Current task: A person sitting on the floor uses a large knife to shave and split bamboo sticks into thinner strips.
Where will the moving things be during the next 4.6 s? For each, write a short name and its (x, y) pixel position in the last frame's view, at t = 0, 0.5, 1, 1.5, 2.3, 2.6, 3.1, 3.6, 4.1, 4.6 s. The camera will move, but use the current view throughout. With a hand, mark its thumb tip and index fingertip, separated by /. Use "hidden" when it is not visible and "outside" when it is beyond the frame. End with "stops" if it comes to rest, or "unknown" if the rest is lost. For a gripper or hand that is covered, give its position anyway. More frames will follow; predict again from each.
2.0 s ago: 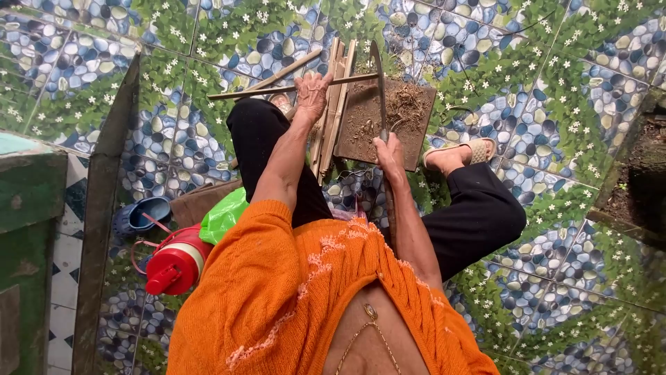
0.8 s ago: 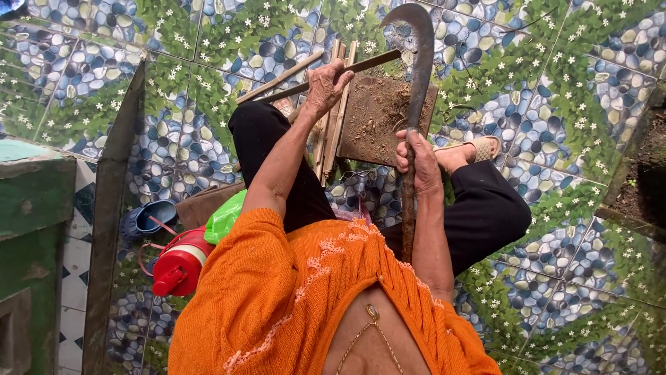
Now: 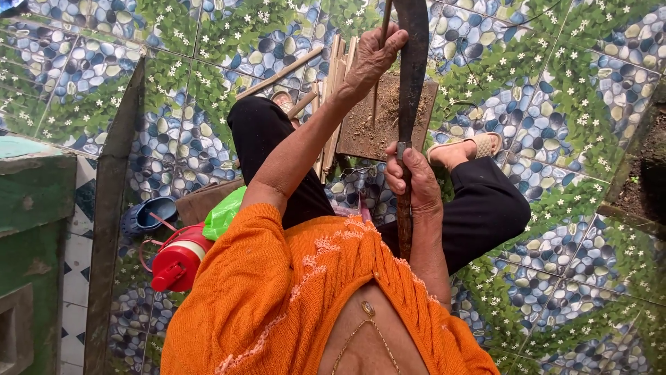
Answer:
large hooked knife with wooden handle: (406, 125) (426, 124) (448, 128) (462, 119) (455, 120) (445, 116) (463, 125) (389, 140) (391, 141) (431, 127)
long flat bamboo strip: (382, 47) (380, 59) (379, 78) (383, 108) (394, 126) (392, 110) (325, 64) (334, 75) (344, 84) (342, 89)
left hand: (402, 34)/(401, 44) (399, 60)/(406, 54) (403, 77)/(400, 60) (403, 101)/(401, 103) (408, 123)/(401, 130) (413, 101)/(405, 109) (316, 40)/(328, 44) (339, 60)/(343, 62) (333, 80)/(331, 72) (325, 78)/(326, 81)
right hand: (405, 150)/(387, 152) (424, 150)/(403, 149) (443, 149)/(429, 152) (427, 132)/(438, 117) (426, 134)/(436, 123) (419, 128)/(427, 118) (464, 135)/(443, 131) (390, 145)/(388, 134) (390, 149)/(393, 131) (422, 136)/(424, 114)

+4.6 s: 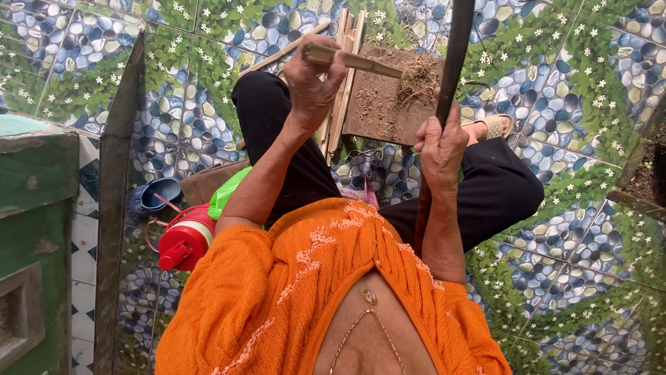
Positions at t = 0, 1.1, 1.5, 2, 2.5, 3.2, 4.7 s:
large hooked knife with wooden handle: (445, 104) (374, 123) (384, 124) (391, 124) (412, 130) (390, 125) (374, 130)
long flat bamboo strip: (354, 61) (358, 67) (368, 65) (372, 59) (345, 75) (367, 61) (354, 72)
left hand: (336, 50)/(337, 52) (347, 66)/(345, 56) (366, 68)/(365, 56) (377, 61)/(376, 49) (353, 78)/(341, 68) (364, 50)/(362, 54) (358, 79)/(345, 74)
right hand: (436, 114)/(439, 90) (376, 135)/(379, 113) (384, 132)/(382, 124) (393, 130)/(389, 122) (412, 130)/(407, 123) (388, 130)/(389, 120) (379, 144)/(381, 124)

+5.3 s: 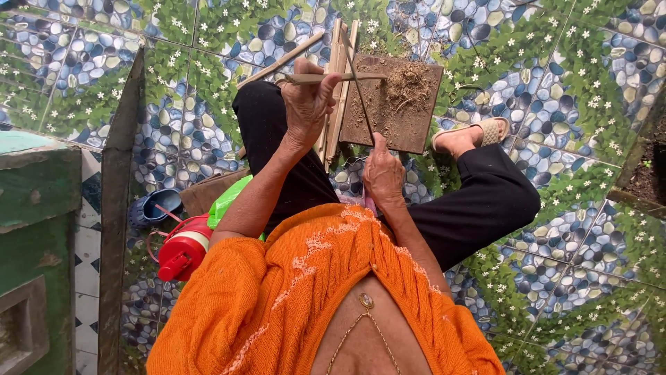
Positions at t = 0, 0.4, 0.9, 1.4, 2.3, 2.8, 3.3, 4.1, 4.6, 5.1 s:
large hooked knife with wooden handle: (371, 138) (359, 136) (383, 132) (408, 125) (379, 129) (382, 130) (410, 129) (413, 130) (395, 139) (378, 144)
long flat bamboo strip: (335, 77) (334, 86) (318, 101) (302, 115) (308, 86) (308, 79) (283, 78) (271, 75) (320, 81) (344, 83)
left hand: (338, 76)/(323, 79) (326, 75)/(329, 82) (305, 98)/(317, 98) (274, 112)/(296, 115) (284, 79)/(295, 81) (281, 71)/(292, 73) (228, 65)/(244, 71) (231, 41)/(252, 55) (310, 37)/(321, 56) (346, 50)/(348, 45)
right hand: (375, 150)/(380, 132) (366, 148)/(367, 127) (384, 138)/(388, 121) (403, 136)/(405, 125) (381, 141)/(385, 123) (385, 142)/(390, 126) (410, 137)/(413, 128) (406, 134)/(403, 129) (373, 157)/(380, 144) (360, 166)/(366, 152)

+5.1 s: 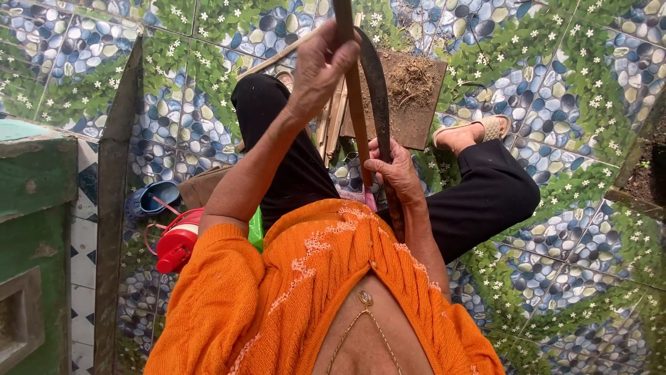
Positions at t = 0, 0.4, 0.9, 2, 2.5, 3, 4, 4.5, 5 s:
large hooked knife with wooden handle: (383, 141) (394, 138) (423, 141) (420, 116) (416, 111) (408, 114) (406, 110) (409, 105) (410, 102)
long flat bamboo strip: (352, 78) (349, 76) (311, 79) (318, 56) (311, 60) (314, 67) (323, 68) stops
left hand: (354, 43)/(357, 39) (363, 63)/(367, 65) (336, 29)/(348, 27) (336, 49)/(331, 61) (324, 63)/(328, 59) (329, 62)/(330, 68) (326, 69)/(329, 73) stops
right hand: (364, 162)/(370, 148) (379, 149)/(379, 138) (411, 160)/(407, 146) (412, 121)/(414, 117) (411, 114)/(414, 112) (402, 118)/(405, 116) (401, 113)/(400, 113) (404, 107)/(404, 107) (404, 105)/(404, 107)

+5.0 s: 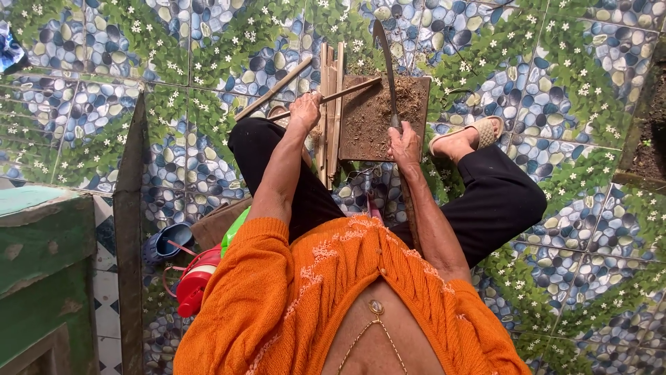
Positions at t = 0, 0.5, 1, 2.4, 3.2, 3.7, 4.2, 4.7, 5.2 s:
long flat bamboo strip: (314, 102) (311, 104) (311, 104) (302, 94) (301, 93) (299, 97) (302, 90) (302, 97) (311, 97)
left hand: (314, 104)/(319, 106) (314, 103)/(320, 106) (314, 103)/(319, 106) (313, 94)/(320, 97) (308, 94)/(317, 95) (306, 99)/(315, 98) (309, 93)/(318, 93) (316, 94)/(315, 96) (331, 86)/(317, 101)
right hand: (390, 127)/(391, 128) (392, 130)/(385, 133) (389, 128)/(390, 130) (390, 133)/(392, 133) (385, 132)/(390, 130) (382, 132)/(388, 132) (387, 130)/(392, 129) (391, 126)/(385, 127) (402, 134)/(390, 137)

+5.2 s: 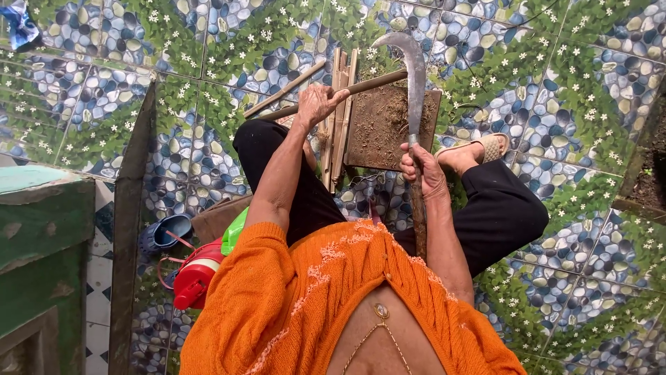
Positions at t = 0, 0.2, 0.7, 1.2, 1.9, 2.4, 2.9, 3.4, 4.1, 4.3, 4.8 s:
large hooked knife with wooden handle: (413, 139) (416, 141) (404, 146) (405, 147) (406, 156) (404, 159) (371, 160) (349, 158) (351, 157) (347, 162) (352, 176)
long flat bamboo strip: (325, 99) (333, 88) (353, 76) (326, 91) (328, 120) (333, 116) hidden hidden hidden hidden hidden
left hand: (346, 90)/(330, 104) (350, 84)/(331, 95) (373, 78)/(374, 76) (343, 87)/(336, 89) (333, 133)/(335, 130) (351, 126)/(351, 129) (378, 140)/(376, 148) (328, 128)/(343, 137) (302, 129)/(303, 128) (301, 129)/(300, 128) (313, 132)/(293, 118)
right hand: (413, 143)/(401, 145) (417, 149)/(403, 150) (402, 168)/(392, 166) (401, 168)/(393, 165) (401, 178)/(396, 169) (398, 180)/(394, 172) (372, 179)/(368, 171) (366, 191)/(359, 176) (357, 174)/(357, 173) (356, 182)/(356, 179) (368, 202)/(364, 192)

